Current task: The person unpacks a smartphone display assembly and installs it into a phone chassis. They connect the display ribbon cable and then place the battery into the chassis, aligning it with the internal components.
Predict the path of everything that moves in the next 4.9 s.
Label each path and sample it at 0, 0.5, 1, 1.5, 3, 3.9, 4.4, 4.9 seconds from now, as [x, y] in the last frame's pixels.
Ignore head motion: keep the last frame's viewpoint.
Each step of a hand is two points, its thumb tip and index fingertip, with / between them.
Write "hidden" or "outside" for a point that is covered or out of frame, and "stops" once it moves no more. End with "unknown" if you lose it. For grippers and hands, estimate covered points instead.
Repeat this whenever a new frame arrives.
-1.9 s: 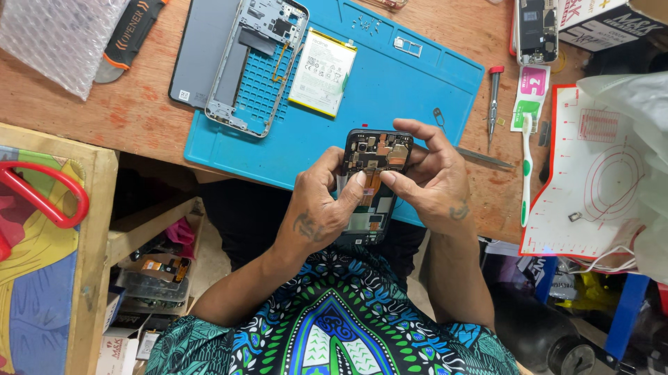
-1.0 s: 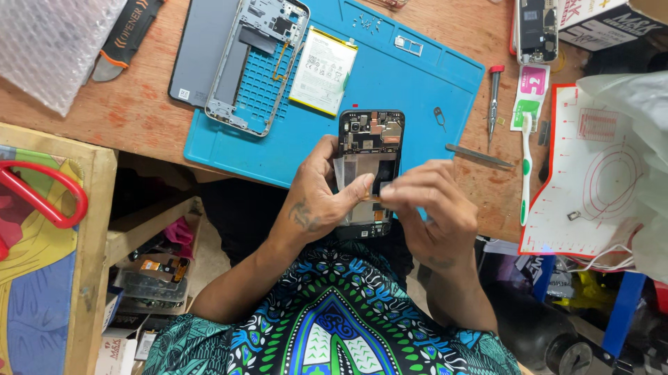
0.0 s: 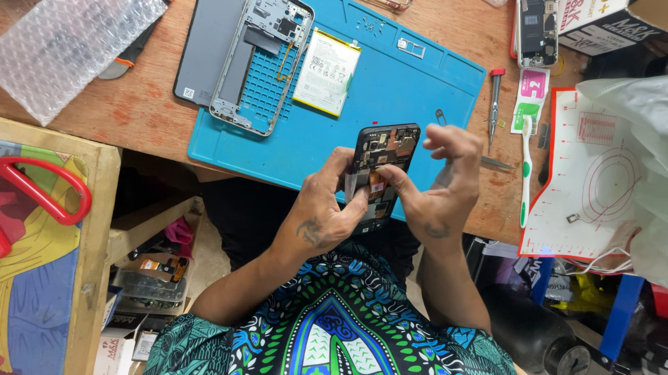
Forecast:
left hand: [367, 187]/[366, 165] [371, 194]/[376, 170] [372, 191]/[375, 173] [376, 181]/[370, 171] [373, 180]/[366, 169] [371, 169]/[366, 167] stops
right hand: [381, 168]/[428, 133] [387, 180]/[412, 121] [389, 181]/[408, 130] [385, 179]/[406, 136] [383, 176]/[397, 137] [396, 176]/[412, 117] [387, 170]/[405, 123] [383, 171]/[405, 128]

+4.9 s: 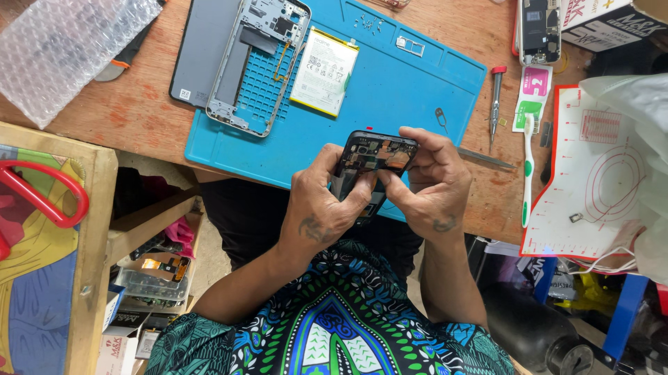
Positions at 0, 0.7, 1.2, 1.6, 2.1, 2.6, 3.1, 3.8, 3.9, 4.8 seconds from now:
black phone chassis with exposed circuit board: [368, 178] [367, 179] [366, 175] [342, 146] [351, 144] [362, 152] [368, 162] [384, 155] [386, 154] [388, 149]
left hand: [370, 174]/[359, 168] [370, 171]/[360, 167] [367, 167]/[358, 165] [341, 135]/[336, 129] [338, 144]/[347, 111] [351, 176]/[351, 131] [355, 178]/[355, 139] [354, 162]/[343, 150] [352, 161]/[344, 157] [380, 177]/[372, 162]
right hand: [381, 174]/[404, 130] [380, 174]/[400, 128] [387, 174]/[398, 126] [384, 178]/[387, 140] [370, 178]/[392, 120] [360, 166]/[389, 115] [364, 161]/[383, 133] [379, 150]/[400, 130] [380, 149]/[401, 129] [381, 142]/[403, 124]

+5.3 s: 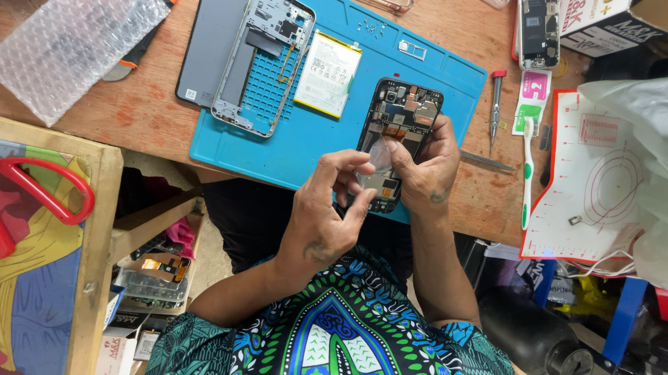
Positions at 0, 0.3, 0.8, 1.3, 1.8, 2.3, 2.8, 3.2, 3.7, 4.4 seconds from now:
black phone chassis with exposed circuit board: [396, 145] [394, 144] [401, 140] [422, 124] [427, 119] [427, 119] [430, 118] [418, 124] [420, 126] [408, 137]
left hand: [373, 193]/[363, 158] [366, 181]/[344, 153] [389, 221]/[384, 198] [379, 188]/[370, 154] [395, 175]/[377, 150] [383, 153]/[369, 152] [395, 170]/[383, 165] [412, 188]/[404, 185] [397, 184]/[416, 164] [396, 140]/[396, 126]
right hand: [389, 141]/[412, 119] [385, 138]/[411, 119] [394, 134]/[421, 117] [422, 119]/[447, 98] [423, 114]/[453, 96] [418, 115]/[453, 103] [419, 113]/[456, 106] [406, 118]/[440, 110] [422, 121]/[440, 100] [406, 130]/[425, 104]

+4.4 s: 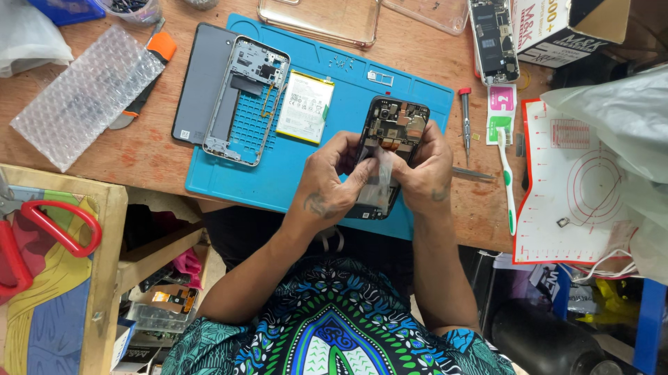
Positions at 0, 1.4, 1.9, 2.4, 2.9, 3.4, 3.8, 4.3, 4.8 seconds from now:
black phone chassis with exposed circuit board: [386, 157] [360, 156] [349, 156] [346, 157] [352, 162] [347, 160] [348, 159] [351, 160] [352, 165]
left hand: [375, 161]/[375, 148] [357, 154]/[357, 140] [350, 150]/[345, 140] [349, 152]/[343, 139] [355, 160]/[347, 145] [353, 158]/[343, 139] [354, 158]/[344, 141] [353, 161]/[347, 143] [356, 157]/[351, 136]
right hand: [383, 151]/[399, 127] [376, 156]/[386, 158] [370, 168]/[390, 149] [377, 171]/[377, 162] [380, 165]/[387, 154] [386, 173]/[396, 151] [370, 166]/[378, 154] [378, 150]/[384, 153] [377, 157]/[388, 158]

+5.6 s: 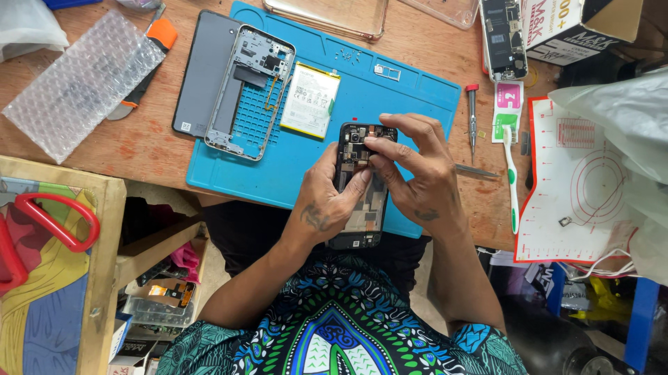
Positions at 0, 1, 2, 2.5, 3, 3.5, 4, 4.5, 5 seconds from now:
black phone chassis with exposed circuit board: [362, 185] [363, 189] [361, 196] [362, 201] [364, 201] [365, 201] [362, 197] [356, 193] [346, 173]
left hand: [369, 170]/[365, 152] [364, 169]/[369, 157] [367, 182]/[373, 170] [364, 192]/[366, 182] [360, 191]/[361, 185] [367, 190]/[373, 174] [372, 174]/[373, 169] [368, 165]/[372, 166] [353, 148]/[358, 145]
right hand: [371, 160]/[368, 140] [375, 157]/[373, 141] [369, 173]/[373, 158] [366, 182]/[370, 165] [366, 182]/[370, 166] [369, 177]/[382, 118] [375, 165]/[374, 137] [395, 154]/[380, 134] [364, 191]/[392, 132]

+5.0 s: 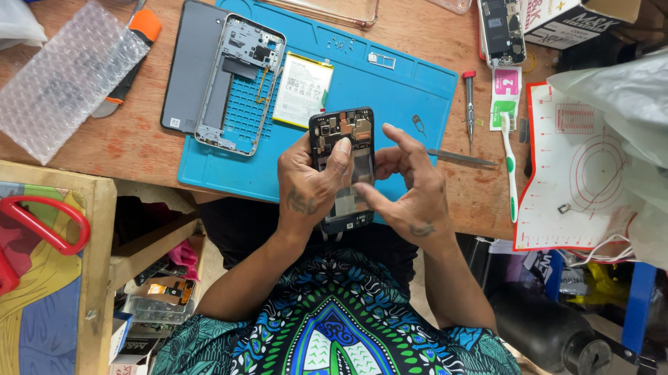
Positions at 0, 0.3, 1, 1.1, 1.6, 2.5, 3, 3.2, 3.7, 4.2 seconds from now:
black phone chassis with exposed circuit board: [342, 170] [343, 173] [306, 165] [314, 165] [314, 173] [285, 152] [322, 155] [327, 158] [328, 163] [325, 156]
white phone battery with yellow edges: [303, 92] [303, 92] [303, 92] [303, 92] [303, 92] [353, 111] [349, 172] [339, 177] [334, 186] [334, 177]
left hand: [349, 143]/[354, 141] [345, 145]/[350, 144] [299, 135]/[306, 132] [311, 136]/[318, 136] [312, 137]/[319, 141] [277, 122]/[287, 126] [320, 127]/[328, 130] [323, 131]/[332, 130] [325, 128]/[337, 132] [320, 126]/[332, 132]
right hand: [361, 187]/[389, 126] [370, 177]/[383, 135] [422, 234]/[424, 227] [425, 226]/[430, 221] [420, 244]/[432, 240] [380, 108]/[393, 117] [377, 170]/[388, 173] [364, 171]/[376, 175] [352, 191]/[348, 176] [353, 188]/[353, 167]

